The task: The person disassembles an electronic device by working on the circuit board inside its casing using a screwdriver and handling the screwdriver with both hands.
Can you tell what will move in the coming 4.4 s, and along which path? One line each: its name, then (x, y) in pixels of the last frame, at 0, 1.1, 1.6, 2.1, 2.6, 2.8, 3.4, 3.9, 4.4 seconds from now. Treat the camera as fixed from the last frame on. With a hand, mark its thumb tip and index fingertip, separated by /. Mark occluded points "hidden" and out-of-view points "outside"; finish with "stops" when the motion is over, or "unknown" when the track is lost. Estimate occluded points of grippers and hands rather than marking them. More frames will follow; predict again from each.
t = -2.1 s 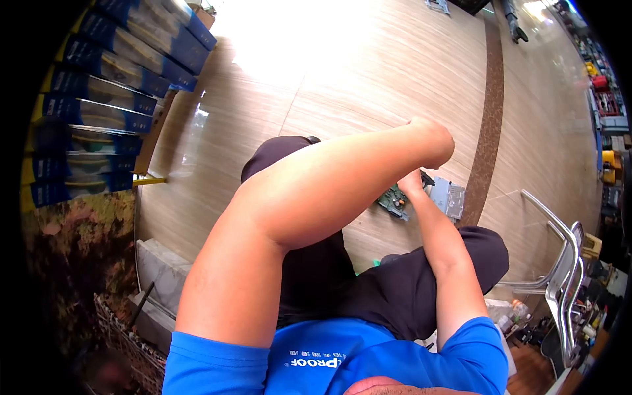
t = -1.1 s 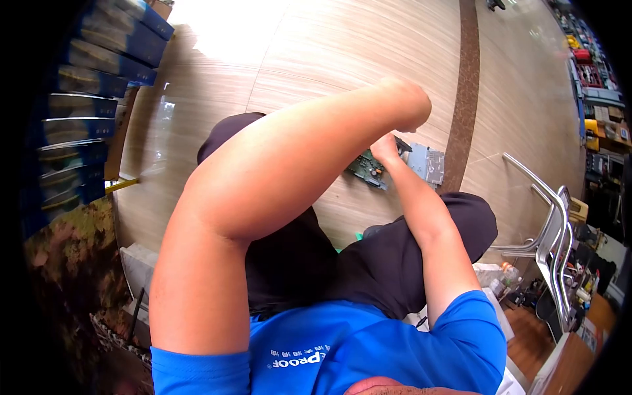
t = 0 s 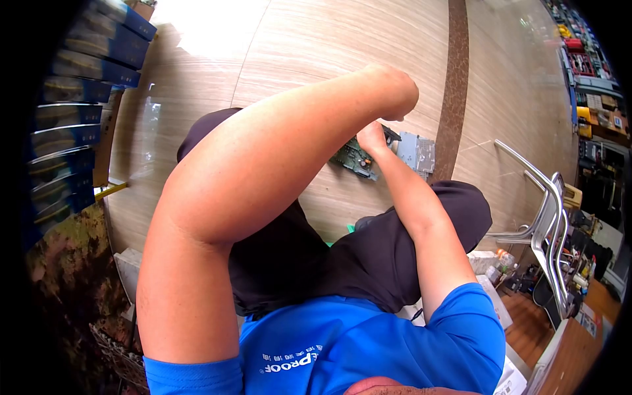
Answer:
small green-handled screwdriver: hidden hidden hidden hidden (379, 135) (398, 145) (436, 138) (445, 129) (456, 128)
left hand: (393, 117)/(391, 107) (391, 116)/(390, 108) (391, 116)/(390, 108) (392, 118)/(389, 108) (390, 115)/(384, 101) (385, 127)/(388, 111) (390, 141)/(395, 125) (412, 126)/(409, 122) (405, 125)/(404, 119)
right hand: (354, 123)/(354, 119) (355, 122)/(358, 122) (355, 125)/(354, 122) (357, 125)/(356, 120) (384, 137)/(385, 132) (413, 143)/(413, 140) (446, 139)/(442, 138) (464, 135)/(462, 132) (475, 137)/(472, 134)

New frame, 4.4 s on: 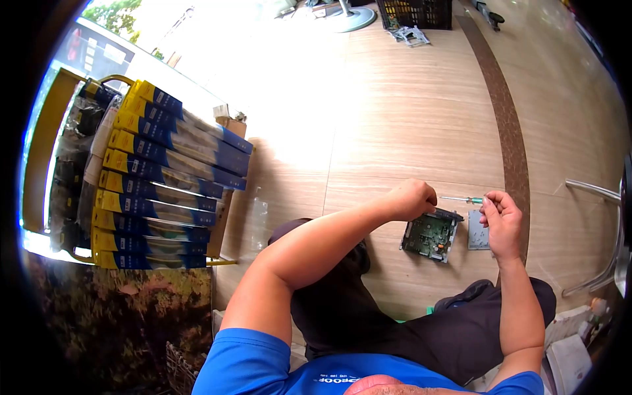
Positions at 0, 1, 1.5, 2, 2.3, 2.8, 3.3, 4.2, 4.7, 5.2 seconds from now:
small green-handled screwdriver: (466, 199) (469, 195) (471, 191) (471, 193) (470, 193) (472, 192) (470, 189) (471, 192) stops
left hand: (431, 209)/(432, 205) (437, 193)/(439, 190) (439, 184)/(436, 188) (440, 179)/(437, 189) (442, 181)/(438, 193) (444, 178)/(440, 192) (442, 164)/(441, 183) (446, 167)/(443, 186) (450, 171)/(448, 184) (449, 179)/(450, 180)

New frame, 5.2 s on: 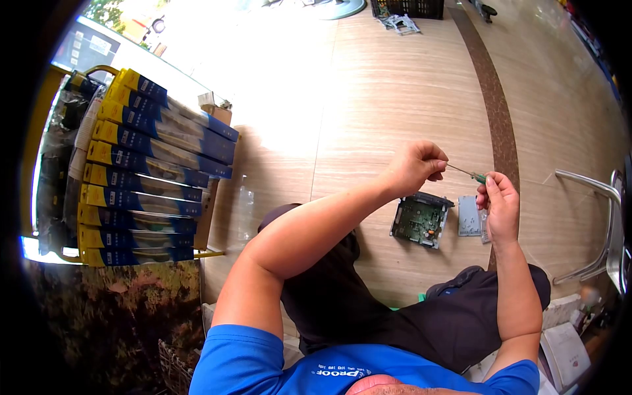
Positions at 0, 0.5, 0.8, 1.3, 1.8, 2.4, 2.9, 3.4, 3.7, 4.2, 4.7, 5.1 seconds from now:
small green-handled screwdriver: (470, 174) (476, 171) (476, 170) (479, 170) (476, 172) (470, 176) (471, 174) (474, 173) (474, 173) (488, 168) (476, 174) (475, 176)
right hand: (490, 178)/(484, 177) (495, 177)/(491, 170) (495, 177)/(492, 171) (497, 182)/(496, 173) (491, 184)/(491, 176) (485, 189)/(487, 180) (486, 187)/(486, 178) (489, 186)/(488, 177) (490, 185)/(489, 176) (503, 180)/(502, 172) (493, 187)/(492, 177) (491, 187)/(491, 177)

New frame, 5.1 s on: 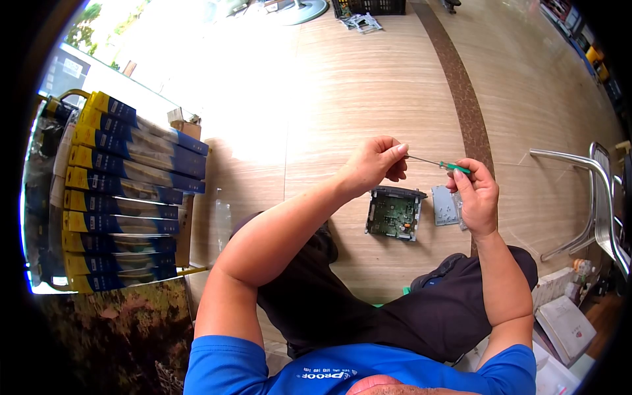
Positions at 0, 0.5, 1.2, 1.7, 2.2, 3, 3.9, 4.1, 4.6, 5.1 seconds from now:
small green-handled screwdriver: (438, 164) (439, 162) (438, 162) (439, 163) (441, 164) (444, 161) (450, 157) (473, 147) (453, 163) (448, 165)
left hand: (404, 144)/(405, 158) (402, 141)/(404, 151) (404, 142)/(406, 154) (404, 140)/(406, 150) (407, 139)/(412, 142) (407, 139)/(411, 143) (405, 136)/(410, 141) (399, 127)/(404, 142) (405, 132)/(409, 149) (411, 140)/(411, 157)
right hand: (457, 173)/(456, 163) (457, 173)/(458, 163) (456, 174)/(457, 164) (452, 177)/(455, 167) (455, 179)/(455, 173) (460, 175)/(461, 167) (466, 170)/(466, 164) (483, 162)/(483, 156) (469, 177)/(473, 168) (462, 178)/(466, 169)

